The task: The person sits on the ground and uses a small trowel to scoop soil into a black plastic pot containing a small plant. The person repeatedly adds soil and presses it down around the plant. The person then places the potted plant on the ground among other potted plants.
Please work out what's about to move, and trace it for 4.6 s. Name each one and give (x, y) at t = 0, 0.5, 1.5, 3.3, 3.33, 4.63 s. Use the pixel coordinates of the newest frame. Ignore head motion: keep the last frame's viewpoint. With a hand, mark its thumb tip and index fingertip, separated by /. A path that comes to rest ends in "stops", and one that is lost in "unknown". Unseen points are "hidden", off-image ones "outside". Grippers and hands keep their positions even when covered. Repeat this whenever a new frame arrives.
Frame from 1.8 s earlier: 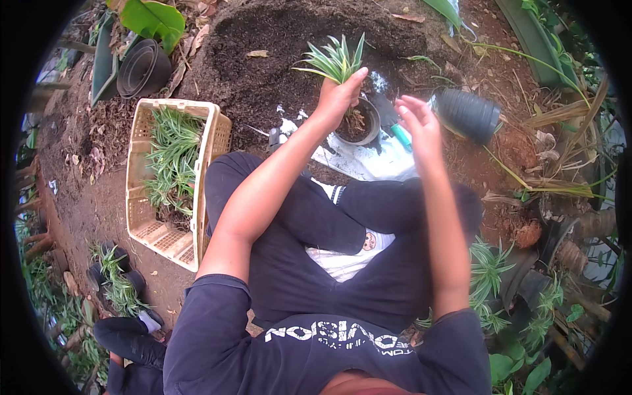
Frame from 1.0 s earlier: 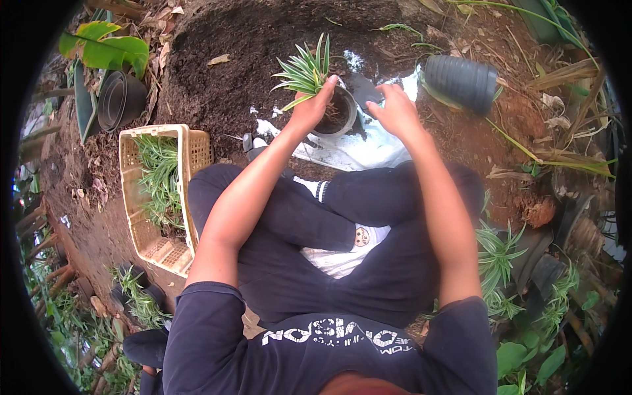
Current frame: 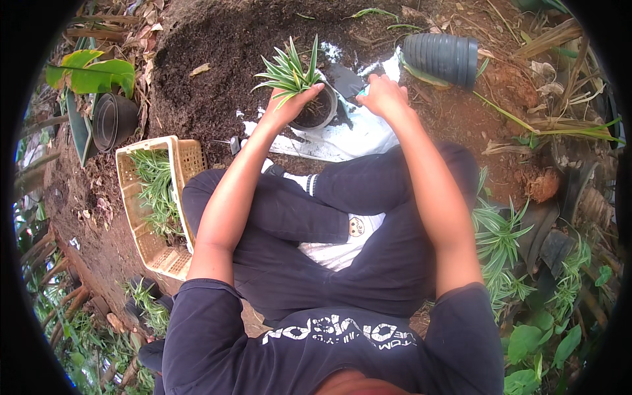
small striped spider plant: (294, 78) (295, 79) (319, 87) (312, 79) stops
small trowel with teal handle: (354, 86) (357, 89) (346, 73) (361, 44) (364, 45) (341, 70)
left hand: (321, 87)/(314, 82) (321, 91)/(310, 90) (329, 95)/(328, 85) (325, 87)/(321, 83) (324, 87)/(321, 83) (316, 84)/(319, 76)
right hand: (360, 98)/(373, 84) (373, 107)/(379, 96) (361, 82)/(362, 78) (379, 54)/(374, 42) (381, 56)/(376, 44) (350, 80)/(350, 70)

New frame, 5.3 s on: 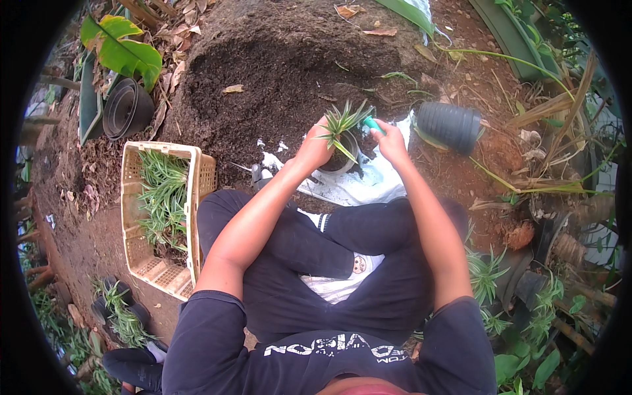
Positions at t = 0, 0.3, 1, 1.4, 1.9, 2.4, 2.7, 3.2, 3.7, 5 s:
small striped spider plant: (339, 127) (339, 125) (333, 121) (333, 123) (330, 121) (337, 121) (340, 126) (359, 145) (365, 149) (368, 160)
small trowel with teal handle: (364, 118) (369, 117) (391, 149) (382, 155) (367, 156) (363, 147) (370, 148) (354, 108) (316, 93) (361, 120)
left hand: (338, 133)/(342, 127) (338, 131)/(340, 128) (340, 131)/(339, 131) (340, 136)/(339, 136) (338, 136)/(336, 136) (341, 137)/(339, 137) (344, 138)/(345, 135) (351, 149)/(354, 145) (353, 153)/(353, 150) (350, 157)/(351, 155)
right hand: (371, 130)/(372, 120) (375, 129)/(376, 118) (412, 163)/(406, 150) (405, 169)/(400, 156) (387, 162)/(384, 153) (385, 154)/(382, 147) (391, 157)/(389, 144) (370, 115)/(368, 108) (327, 100)/(328, 92) (387, 121)/(374, 109)

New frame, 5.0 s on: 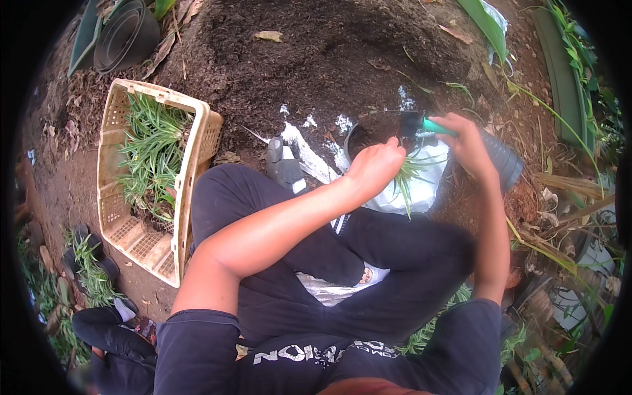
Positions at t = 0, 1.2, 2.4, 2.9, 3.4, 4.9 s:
small striped spider plant: (407, 170) (409, 171) (409, 169) (409, 170) (404, 162) (392, 137)
small trowel with teal handle: (414, 123) (371, 83) (404, 109) (401, 119) (426, 130) (425, 138)
left hand: (388, 160)/(390, 158) (391, 165)/(395, 160) (390, 163)/(393, 159) (390, 164)/(394, 158) (392, 158)/(392, 152) (387, 149)/(389, 144)
right hand: (441, 137)/(432, 118) (397, 97)/(393, 86) (429, 120)/(416, 104) (439, 122)/(424, 108) (456, 149)/(451, 129) (453, 157)/(443, 140)

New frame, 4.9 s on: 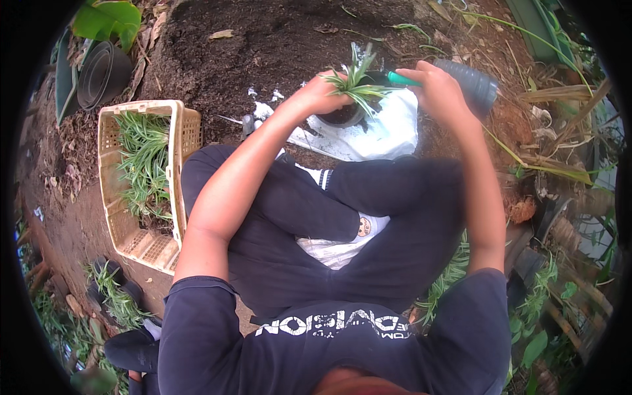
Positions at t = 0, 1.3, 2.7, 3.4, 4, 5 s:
small striped spider plant: (354, 87) (352, 76) (381, 114) (385, 120) (384, 119) (352, 80)
small trowel with teal handle: (383, 77) (375, 108) (341, 64) (333, 74) (346, 72) (389, 108)
left hand: (351, 99)/(354, 94) (353, 91)/(352, 85) (363, 108)/(365, 104) (367, 112)/(368, 108) (365, 111)/(367, 107) (349, 94)/(351, 92)
right hand: (416, 87)/(401, 74) (395, 118)/(399, 110) (392, 51)/(366, 46) (380, 66)/(351, 61) (395, 64)/(368, 60) (407, 115)/(408, 108)

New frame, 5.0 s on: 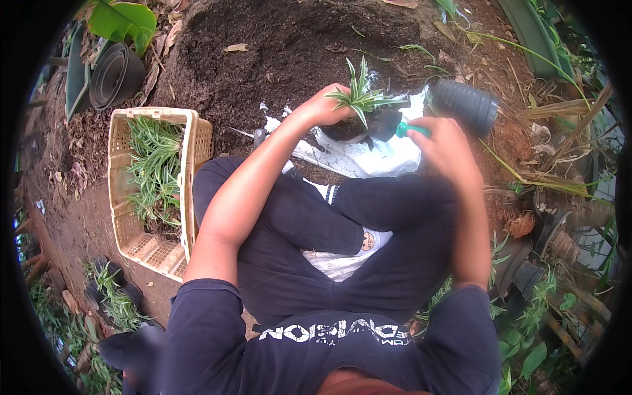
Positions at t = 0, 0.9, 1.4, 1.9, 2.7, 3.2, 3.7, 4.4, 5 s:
small striped spider plant: (358, 99) (371, 109) (375, 116) (373, 116) (371, 112) (354, 96) (350, 92) stops
small trowel with teal handle: (393, 126) (384, 72) (334, 46) (310, 49) (368, 60) (410, 126) (388, 127) (386, 113) (382, 127)
left hand: (356, 112)/(358, 110) (365, 120)/(364, 115) (367, 125)/(363, 122) (364, 126)/(361, 122) (366, 123)/(365, 116) (359, 112)/(357, 105) stops
right hand: (410, 134)/(411, 127) (411, 82)/(406, 72) (360, 47)/(356, 43) (327, 52)/(324, 46) (390, 70)/(384, 62) (434, 134)/(428, 126) (405, 130)/(407, 123) (401, 120)/(406, 109) (395, 128)/(402, 120)

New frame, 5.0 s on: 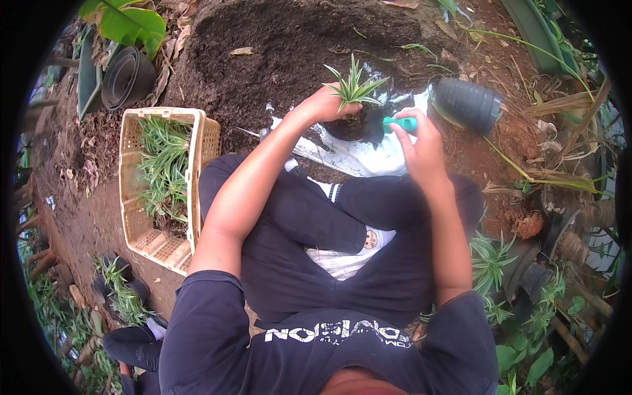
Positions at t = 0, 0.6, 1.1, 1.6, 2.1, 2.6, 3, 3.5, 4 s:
small striped spider plant: (352, 92) (355, 96) (358, 96) (360, 101) (363, 112) (358, 108) (350, 101) (352, 92) (359, 94)
small trowel with teal handle: (382, 124) (385, 112) (388, 124) (395, 108) (396, 106) (398, 112) (399, 113) (391, 132) (369, 137)
left hand: (361, 108)/(355, 105) (364, 110)/(360, 105) (365, 111)/(362, 106) (360, 121)/(362, 105) (361, 128)/(368, 112) (362, 119)/(362, 109) (359, 115)/(360, 108) (363, 106)/(353, 109) (365, 110)/(358, 112)
right hand: (395, 125)/(402, 117) (395, 118)/(399, 110) (399, 122)/(404, 115) (409, 110)/(411, 103) (410, 108)/(411, 101) (412, 112)/(414, 103) (401, 113)/(408, 107) (401, 140)/(403, 129) (378, 145)/(379, 135)

